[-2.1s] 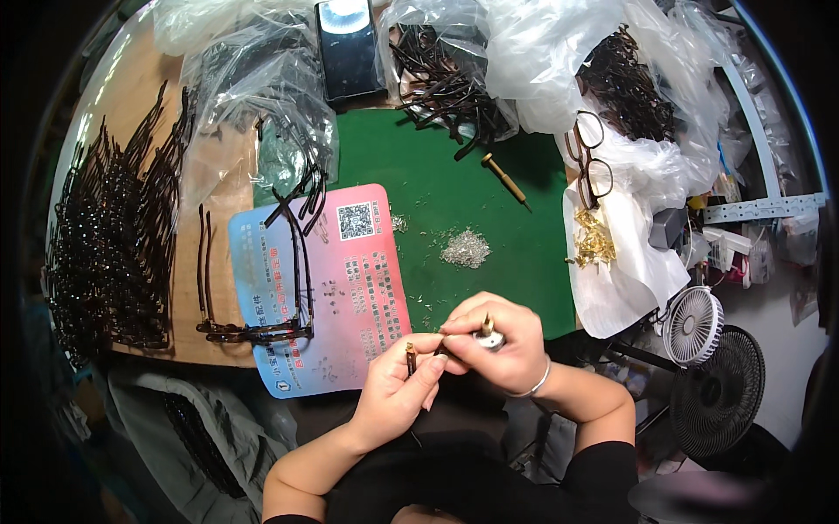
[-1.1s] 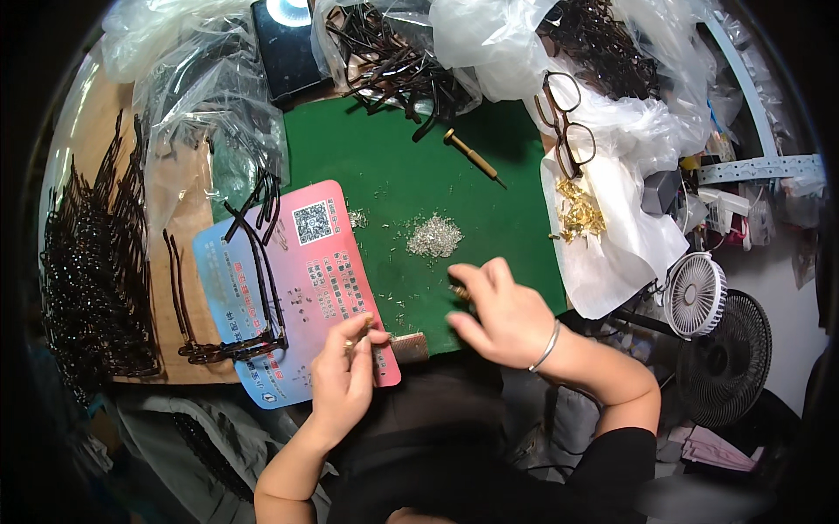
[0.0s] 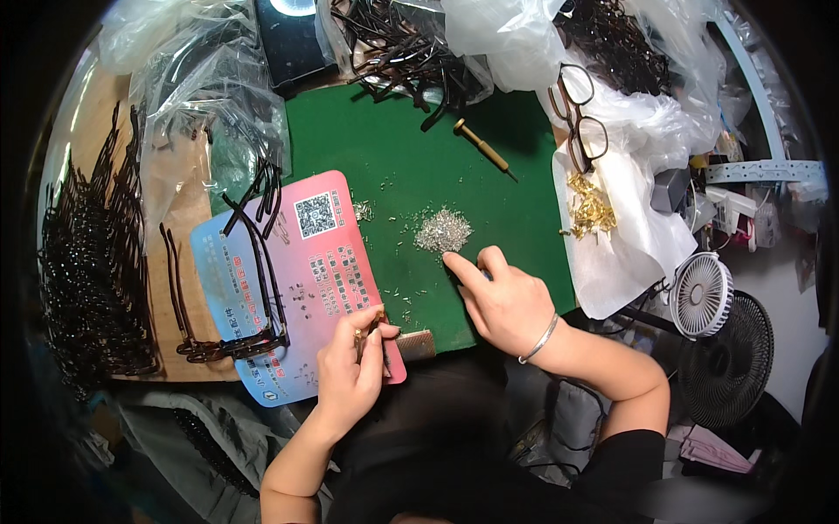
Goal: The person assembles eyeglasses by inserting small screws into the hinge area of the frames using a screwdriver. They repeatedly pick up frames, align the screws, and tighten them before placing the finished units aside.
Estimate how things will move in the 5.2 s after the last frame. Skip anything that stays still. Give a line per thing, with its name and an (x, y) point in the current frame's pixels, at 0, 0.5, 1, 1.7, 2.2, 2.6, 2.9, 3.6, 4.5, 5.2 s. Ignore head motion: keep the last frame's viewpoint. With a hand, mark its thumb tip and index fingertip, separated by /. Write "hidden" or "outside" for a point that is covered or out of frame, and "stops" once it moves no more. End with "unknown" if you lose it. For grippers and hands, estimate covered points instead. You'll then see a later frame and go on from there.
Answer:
blue-handled brass screwdriver: (482, 275) (407, 336) (398, 331) (448, 297) (481, 273) hidden hidden hidden (427, 363) (427, 363)
dark brown eyeglass frame: (581, 115) (581, 115) (581, 115) (581, 115) (581, 115) (574, 114) (576, 108) (651, 99) (390, 363) (395, 360)
dark brown eyeglass frame: (570, 121) (570, 121) (570, 121) (570, 121) (570, 121) (558, 115) (556, 104) hidden (581, 100) (581, 100)
dark temple arm with gold hinge: (383, 343) (374, 327) (376, 325) (354, 324) (358, 357) (358, 363) (330, 277) (314, 358) (273, 339) (267, 337)
dark temple arm with gold hinge: (359, 346) (365, 343) (366, 341) (340, 336) (361, 376) (359, 382) (357, 347) (371, 374) (366, 364) (368, 368)
left hand: (374, 333)/(377, 310) (374, 333)/(373, 306) (374, 330)/(375, 301) (355, 321)/(342, 286) (346, 326)/(351, 288) (373, 332)/(368, 322) (359, 316)/(355, 315) (357, 323)/(350, 316) (341, 315)/(335, 310) (340, 314)/(336, 311)
right hand: (470, 292)/(453, 259) (413, 353)/(387, 324) (402, 335)/(382, 322) (451, 336)/(436, 303) (478, 282)/(471, 263) (573, 150)/(572, 147) (568, 136)/(569, 131) (636, 95)/(642, 104) (418, 372)/(425, 358) (418, 372)/(424, 358)

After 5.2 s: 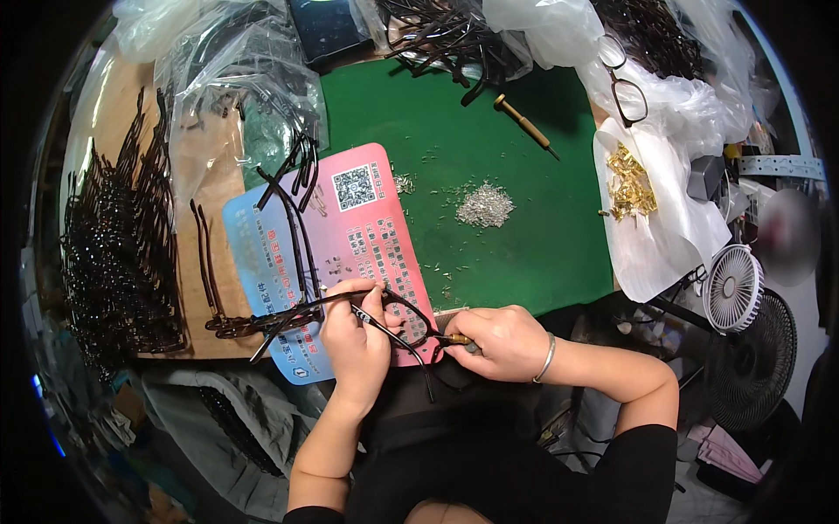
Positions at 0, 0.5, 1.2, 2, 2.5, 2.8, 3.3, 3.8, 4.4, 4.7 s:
blue-handled brass screwdriver: (463, 342) (458, 346) (511, 283) (503, 281) (459, 294) (460, 291) (453, 285) (451, 290) (495, 270) (488, 276)
dark brown eyeglass frame: (431, 337) (434, 344) (413, 350) (411, 360) (410, 358) (409, 357) (410, 356) (410, 356) (392, 273) (392, 275)
dark temple arm with gold hinge: (299, 312) (341, 325) (350, 341) (356, 339) (342, 323) (344, 328) (342, 311) (340, 306) (325, 217) (333, 216)
dark temple arm with gold hinge: (402, 345) (416, 338) (412, 336) (416, 337) (414, 341) (413, 340) (415, 336) (422, 337) (310, 365) (322, 396)
left hand: (376, 289)/(372, 285) (375, 295)/(379, 286) (370, 308)/(390, 284) (383, 310)/(401, 285) (381, 310)/(400, 285) (381, 309)/(401, 285) (377, 299)/(398, 280) (373, 300)/(395, 278) (362, 314)/(362, 285) (394, 332)/(391, 319)
right hand: (453, 350)/(460, 336) (450, 358)/(455, 341) (500, 301)/(479, 272) (496, 300)/(464, 270) (449, 323)/(420, 298) (448, 320)/(419, 296) (453, 310)/(428, 281) (453, 310)/(433, 286) (482, 294)/(463, 265) (478, 294)/(454, 265)

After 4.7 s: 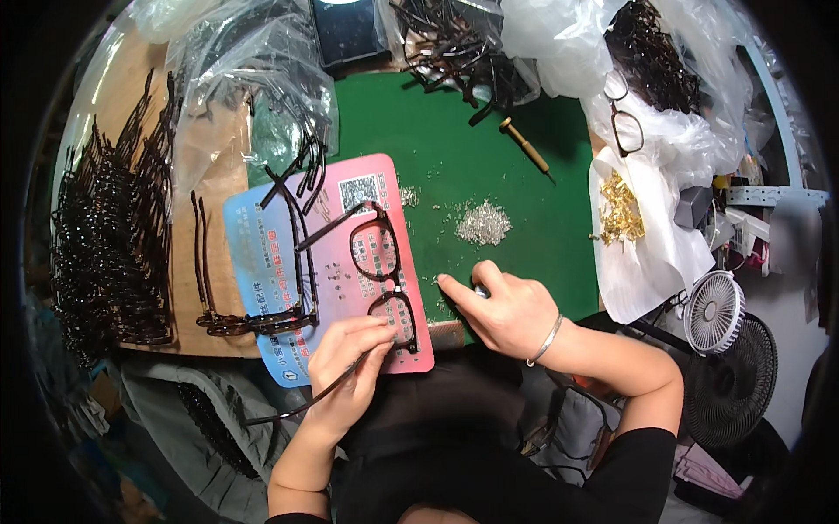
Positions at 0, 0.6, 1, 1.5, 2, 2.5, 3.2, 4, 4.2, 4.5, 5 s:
blue-handled brass screwdriver: (481, 291) (477, 300) (483, 309) (483, 307) (455, 330) (457, 333) (481, 321) (483, 298) (483, 298) (479, 299) (497, 302)
dark brown eyeglass frame: (392, 284) (382, 279) (383, 279) (383, 280) (392, 272) (392, 272) (381, 285) (303, 322) (285, 331) stops
dark temple arm with gold hinge: (336, 223) (304, 215) (303, 208) (297, 210) (311, 198) (315, 200) (329, 166) hidden hidden hidden hidden
dark temple arm with gold hinge: (315, 400) (384, 433) (365, 417) (355, 409) (365, 407) (366, 405) hidden hidden hidden hidden hidden
left hand: (388, 340)/(387, 327) (407, 355)/(407, 347) (407, 350)/(404, 347) (407, 351)/(403, 348) (401, 342)/(401, 339) (405, 342)/(401, 341) (427, 356)/(425, 344) (322, 331)/(310, 305) (327, 323)/(277, 276) (274, 231)/(257, 215) (218, 232)/(231, 226)
right hand: (469, 307)/(449, 279) (471, 317)/(441, 292) (469, 329)/(447, 304) (471, 331)/(447, 303) (451, 355)/(424, 337) (451, 352)/(419, 331) (481, 337)/(469, 297) (482, 310)/(475, 288) (479, 312)/(474, 290) (475, 313)/(470, 291) (495, 315)/(491, 296)

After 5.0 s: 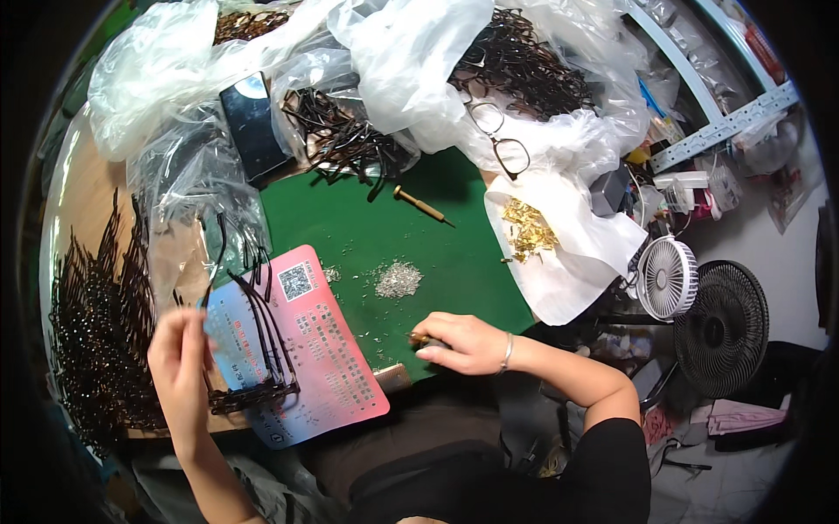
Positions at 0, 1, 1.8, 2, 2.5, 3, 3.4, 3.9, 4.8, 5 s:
blue-handled brass screwdriver: (427, 342) (413, 381) (398, 376) (403, 378) (443, 320) (440, 318) (440, 317) (437, 317) (372, 372) (370, 371)
dark temple arm with gold hinge: (214, 269) (388, 411) (392, 425) (392, 431) (359, 377) (363, 385) (351, 384) (350, 375) (353, 369) (352, 368)
left hand: (193, 326)/(202, 320) (392, 411)/(403, 393) (390, 429)/(403, 416) (396, 430)/(406, 408) (360, 377)/(362, 359) (358, 386)/(360, 368) (351, 387)/(352, 370) (350, 376)/(349, 358) stops
right hand: (427, 353)/(422, 338) (404, 396)/(404, 383) (395, 421)/(385, 398) (396, 423)/(389, 382) (433, 342)/(413, 315) (433, 335)/(411, 310) (431, 332)/(410, 312) (430, 340)/(404, 316) (381, 381)/(359, 359) (374, 373)/(363, 370)

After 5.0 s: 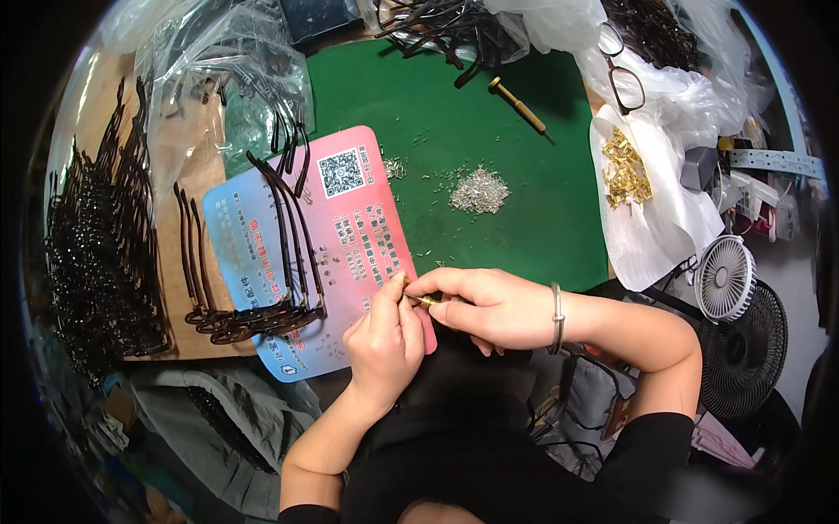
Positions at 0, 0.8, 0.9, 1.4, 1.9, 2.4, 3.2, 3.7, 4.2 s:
blue-handled brass screwdriver: (427, 301) (460, 283) (503, 277) (486, 298) (530, 275) (539, 269) (587, 238) (618, 217) (497, 292)
dark temple arm with gold hinge: (402, 293) (389, 293) (404, 303) (439, 325) (482, 152) (384, 95) (350, 324) (395, 338) (444, 350)
dark temple arm with gold hinge: hidden hidden hidden hidden hidden (420, 85) (383, 340) (416, 319) (454, 339)
left hand: (401, 295)/(399, 274) (391, 299)/(392, 270) (404, 303)/(410, 272) (447, 321)/(450, 317) (478, 162)/(461, 148) (399, 101)/(387, 74) (392, 322)/(394, 298) (423, 326)/(431, 303) (447, 343)/(464, 319)
right hand: (435, 307)/(416, 298) (466, 301)/(449, 252) (485, 298)/(479, 243) (465, 322)/(467, 306) (514, 297)/(509, 272) (519, 285)/(516, 262) (600, 176)/(604, 175) (588, 223)/(590, 216) (472, 330)/(473, 310)

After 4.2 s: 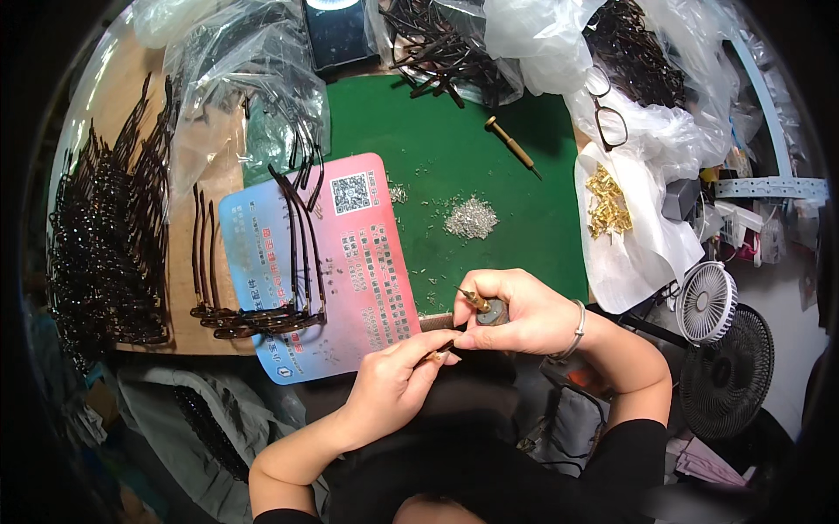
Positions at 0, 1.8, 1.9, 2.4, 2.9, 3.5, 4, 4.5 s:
blue-handled brass screwdriver: (484, 307) (505, 300) (505, 301) (460, 309) (422, 315) (452, 308) (460, 306) (491, 270)
dark temple arm with gold hinge: (434, 359) (383, 325) (382, 326) (389, 331) (391, 324) (374, 319) (400, 333) (374, 322)
dark temple arm with gold hinge: (443, 348) (401, 338) (400, 339) (397, 316) (398, 310) (389, 315) (403, 336) (385, 328)
left hand: (437, 353)/(453, 331) (395, 320)/(402, 297) (395, 320)/(402, 297) (396, 319)/(398, 290) (396, 315)/(398, 288) (395, 314)/(396, 292) (426, 331)/(438, 328) (379, 296)/(392, 271)
right hand: (461, 339)/(461, 322) (495, 317)/(475, 283) (495, 317)/(476, 284) (436, 339)/(422, 313) (428, 323)/(408, 307) (456, 321)/(447, 299) (438, 325)/(444, 311) (479, 285)/(486, 269)

